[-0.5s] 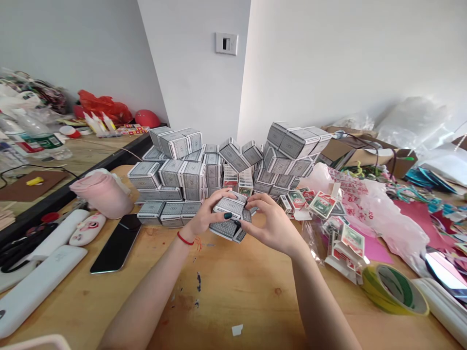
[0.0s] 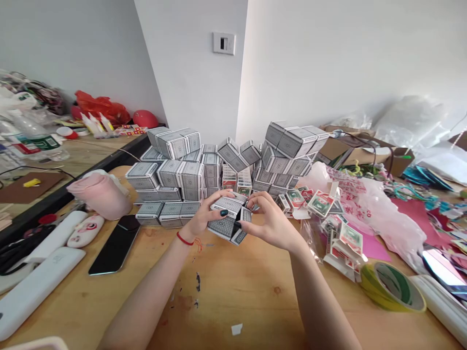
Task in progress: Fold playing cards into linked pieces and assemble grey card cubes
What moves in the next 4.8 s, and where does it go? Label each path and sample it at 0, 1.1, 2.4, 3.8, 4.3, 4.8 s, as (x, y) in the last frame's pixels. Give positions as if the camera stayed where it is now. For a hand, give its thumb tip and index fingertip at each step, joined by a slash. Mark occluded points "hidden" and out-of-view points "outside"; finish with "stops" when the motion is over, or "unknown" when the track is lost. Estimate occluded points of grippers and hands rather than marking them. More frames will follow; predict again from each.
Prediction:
grey playing-card cube assembly: (230, 218) (230, 218) (224, 210) (221, 208) stops
left hand: (226, 214)/(234, 199) (228, 215)/(236, 201) (221, 205)/(225, 195) (219, 220)/(226, 197) stops
right hand: (242, 225)/(248, 211) (241, 222)/(249, 209) (242, 206)/(237, 203) (235, 226)/(240, 187) (234, 224)/(242, 183) (234, 225)/(241, 188)

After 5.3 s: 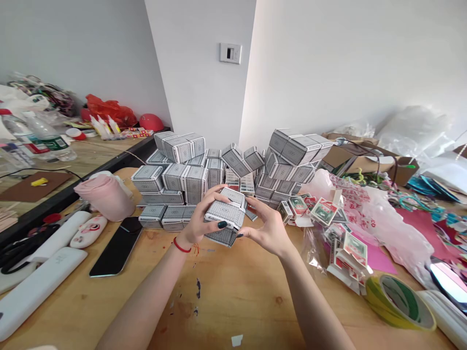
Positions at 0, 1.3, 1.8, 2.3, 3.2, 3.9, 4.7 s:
grey playing-card cube assembly: (225, 215) (224, 221) (230, 234) (229, 237) (224, 236) (221, 229) (221, 225)
left hand: (227, 227)/(230, 205) (214, 230)/(227, 207) (210, 218)/(230, 210) (211, 222)/(231, 214) unknown
right hand: (236, 234)/(242, 198) (247, 229)/(250, 205) (252, 222)/(251, 221) (252, 230)/(251, 228) (248, 222)/(250, 224) (247, 214)/(251, 215) (247, 213)/(249, 205)

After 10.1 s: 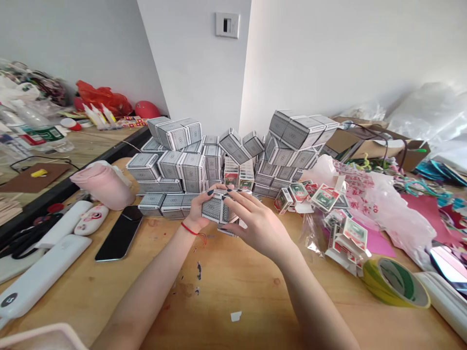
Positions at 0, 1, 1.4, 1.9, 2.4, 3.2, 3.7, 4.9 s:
left hand: (213, 194)/(225, 189) (219, 192)/(225, 192) (218, 188)/(225, 190) (220, 189)/(228, 190) (223, 192)/(229, 193) (228, 195)/(234, 192) (228, 194)/(233, 192) (223, 193)/(228, 194)
right hand: (227, 224)/(222, 204) (225, 222)/(227, 210) (224, 214)/(221, 209) (228, 212)/(223, 209) (234, 220)/(229, 197) (240, 220)/(237, 204) (239, 219)/(240, 220) (234, 217)/(234, 203)

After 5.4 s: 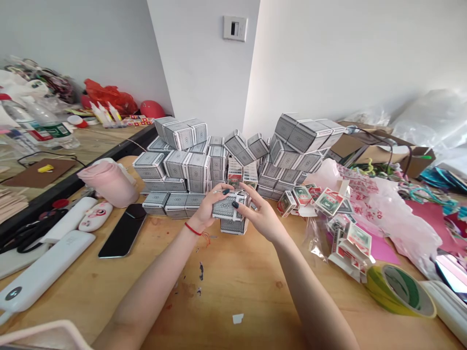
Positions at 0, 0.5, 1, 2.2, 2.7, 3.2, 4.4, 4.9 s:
grey playing-card cube assembly: (231, 208) (229, 212) (230, 212) (232, 212) (236, 202) (239, 199) stops
left hand: (227, 194)/(232, 190) (228, 198)/(232, 192) (226, 197)/(231, 193) (227, 200)/(232, 195) (216, 183)/(229, 187) (213, 181)/(227, 175) (226, 192)/(231, 193) (229, 199)/(233, 192)
right hand: (237, 206)/(240, 184) (238, 211)/(236, 192) (238, 212)/(236, 193) (238, 211)/(238, 197) (253, 193)/(253, 184) (250, 196)/(255, 184) (256, 206)/(257, 196) (259, 211)/(262, 191)

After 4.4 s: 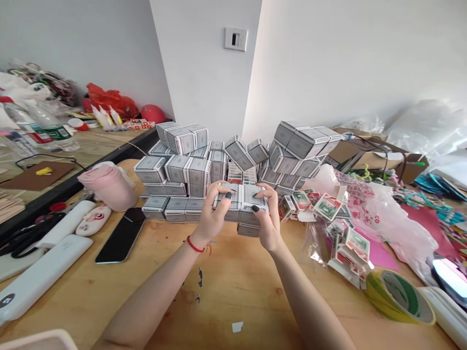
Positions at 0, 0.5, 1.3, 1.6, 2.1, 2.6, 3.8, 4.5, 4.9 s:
left hand: (227, 196)/(232, 198) (230, 204)/(234, 197) (242, 211)/(230, 196) (236, 206)/(225, 193) (236, 209)/(225, 193) (238, 210)/(224, 194) (237, 207)/(233, 206) (237, 203)/(237, 203) (237, 202)/(237, 203)
right hand: (256, 211)/(257, 200) (260, 216)/(263, 196) (250, 211)/(260, 198) (261, 212)/(261, 195) (259, 214)/(267, 194) (258, 213)/(261, 195) (253, 209)/(245, 207) (255, 207)/(248, 205) (254, 205)/(251, 202)

